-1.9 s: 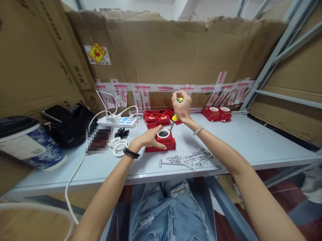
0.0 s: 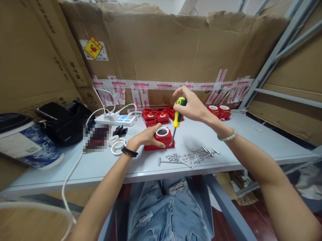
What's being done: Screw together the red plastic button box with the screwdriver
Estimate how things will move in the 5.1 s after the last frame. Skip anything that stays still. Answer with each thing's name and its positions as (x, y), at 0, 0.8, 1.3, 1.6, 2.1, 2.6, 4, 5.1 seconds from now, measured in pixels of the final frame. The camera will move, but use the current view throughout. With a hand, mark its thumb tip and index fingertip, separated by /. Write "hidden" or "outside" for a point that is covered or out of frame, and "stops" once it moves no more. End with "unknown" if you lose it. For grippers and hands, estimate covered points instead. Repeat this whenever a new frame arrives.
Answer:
green and yellow screwdriver: (178, 117) (175, 128) (184, 113) (187, 110) (183, 115) (181, 118) (179, 121) (176, 121)
red button box lid: (160, 137) (160, 137) (160, 133) (159, 130) (165, 133) stops
red button box base: (159, 145) (159, 145) (161, 141) (161, 137) (167, 142) stops
black plastic insert: (162, 132) (162, 132) (162, 128) (161, 124) (164, 125) stops
white plastic ring: (162, 132) (162, 132) (162, 128) (161, 124) (164, 125) stops
left hand: (165, 147)/(164, 128) (165, 145)/(164, 128) (163, 141)/(161, 124) (159, 140)/(155, 125) (163, 145)/(163, 120) (169, 145)/(171, 123) stops
right hand: (176, 107)/(176, 98) (177, 122)/(176, 112) (186, 105)/(191, 95) (189, 101)/(195, 92) (180, 104)/(183, 100) (178, 109)/(179, 106) (176, 106)/(183, 109) (170, 110)/(176, 110)

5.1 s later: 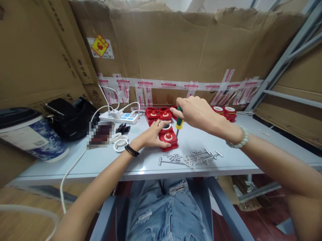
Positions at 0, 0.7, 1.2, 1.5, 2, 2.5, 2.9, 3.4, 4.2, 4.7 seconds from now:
left hand: (169, 146)/(172, 123) (169, 146)/(172, 123) (169, 146)/(171, 123) (169, 146)/(172, 123) (169, 146)/(172, 123) (169, 146)/(172, 123) (169, 145)/(172, 123) (175, 132)/(176, 115) (184, 123)/(179, 117) (186, 125)/(182, 118)
right hand: (174, 110)/(180, 110) (180, 107)/(180, 98) (177, 110)/(179, 102) (178, 115)/(169, 107) (176, 116)/(168, 109) (177, 117)/(174, 105) (172, 106)/(176, 96) (172, 108)/(178, 104) (177, 110)/(180, 102) (176, 110)/(177, 105)

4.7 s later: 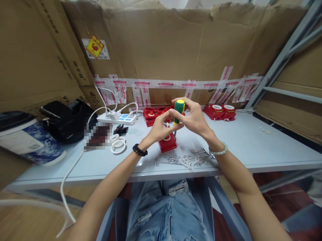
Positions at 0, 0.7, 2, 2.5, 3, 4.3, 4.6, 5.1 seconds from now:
green and yellow screwdriver: (178, 116) (188, 111) (176, 118) (178, 119) (178, 119) (175, 119) stops
red button box base: (168, 145) (168, 145) (166, 141) (164, 141) (161, 141) stops
left hand: (182, 125)/(178, 118) (174, 137)/(175, 139) (160, 138)/(165, 126) (165, 143)/(167, 123) (166, 142)/(166, 125) (166, 142)/(166, 125) (165, 141)/(165, 126) (176, 125)/(176, 121)
right hand: (171, 110)/(172, 104) (180, 103)/(183, 97) (172, 109)/(177, 109) (172, 110)/(178, 110) (172, 110)/(179, 111) (168, 108)/(179, 110) (163, 111)/(174, 112) (170, 116)/(168, 110)

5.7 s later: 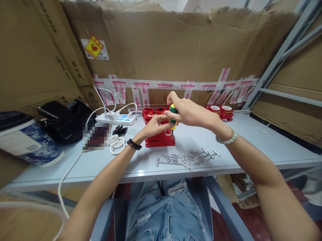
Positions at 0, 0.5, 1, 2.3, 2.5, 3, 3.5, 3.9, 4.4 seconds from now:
right hand: (167, 113)/(168, 106) (170, 114)/(168, 108) (169, 112)/(170, 108) (166, 112)/(170, 107) (170, 109)/(171, 105) (170, 110)/(173, 109) (171, 111)/(173, 108) (166, 110)/(176, 110) (169, 111)/(174, 110)

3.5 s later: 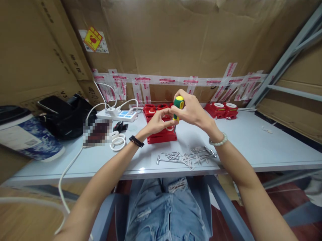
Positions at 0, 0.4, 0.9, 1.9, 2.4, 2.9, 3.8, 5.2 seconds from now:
green and yellow screwdriver: (177, 112) (176, 112) (175, 112) (176, 112) (178, 111) (178, 110) (187, 105) (191, 116)
red button box lid: (163, 130) (163, 130) (163, 130) (163, 130) (163, 130) (163, 130) (163, 130) (169, 109)
left hand: (179, 124)/(177, 118) (179, 123)/(179, 118) (179, 123)/(176, 116) (179, 121)/(179, 117) (178, 121)/(178, 119) (180, 124)/(181, 115) (177, 151)/(174, 145) (162, 131)/(163, 125)
right hand: (173, 107)/(175, 104) (168, 106)/(179, 107) (171, 107)/(177, 107) (173, 107)/(176, 107) (174, 107)/(174, 101) (174, 104)/(176, 98) (185, 94)/(189, 91) (173, 116)/(175, 108)

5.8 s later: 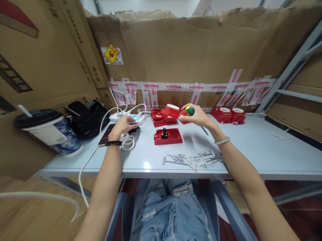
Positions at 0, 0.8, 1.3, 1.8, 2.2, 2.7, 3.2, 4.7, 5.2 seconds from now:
green and yellow screwdriver: (196, 118) (189, 118) (186, 119) (198, 122) (195, 122) (193, 121) (185, 128) (186, 121) (187, 121)
red button box lid: (174, 112) (173, 117) (174, 120) (176, 118) (176, 118) (175, 116) (164, 110) (169, 108) (170, 108)
white plastic ring: (173, 107) (170, 114) (166, 120) (168, 117) (167, 116) (166, 114) (154, 113) hidden (161, 112)
left hand: (138, 125)/(135, 123) (152, 122)/(152, 116) (170, 123)/(172, 114) (171, 121)/(172, 112) (171, 120)/(168, 113) (169, 113)/(166, 109) (153, 100)/(159, 113) unknown
right hand: (180, 119)/(182, 112) (177, 125)/(180, 115) (178, 129)/(177, 115) (181, 107)/(188, 116) (181, 107)/(188, 116) (180, 108)/(184, 116) (171, 122)/(172, 124) (173, 117)/(176, 117) (173, 117)/(177, 118)

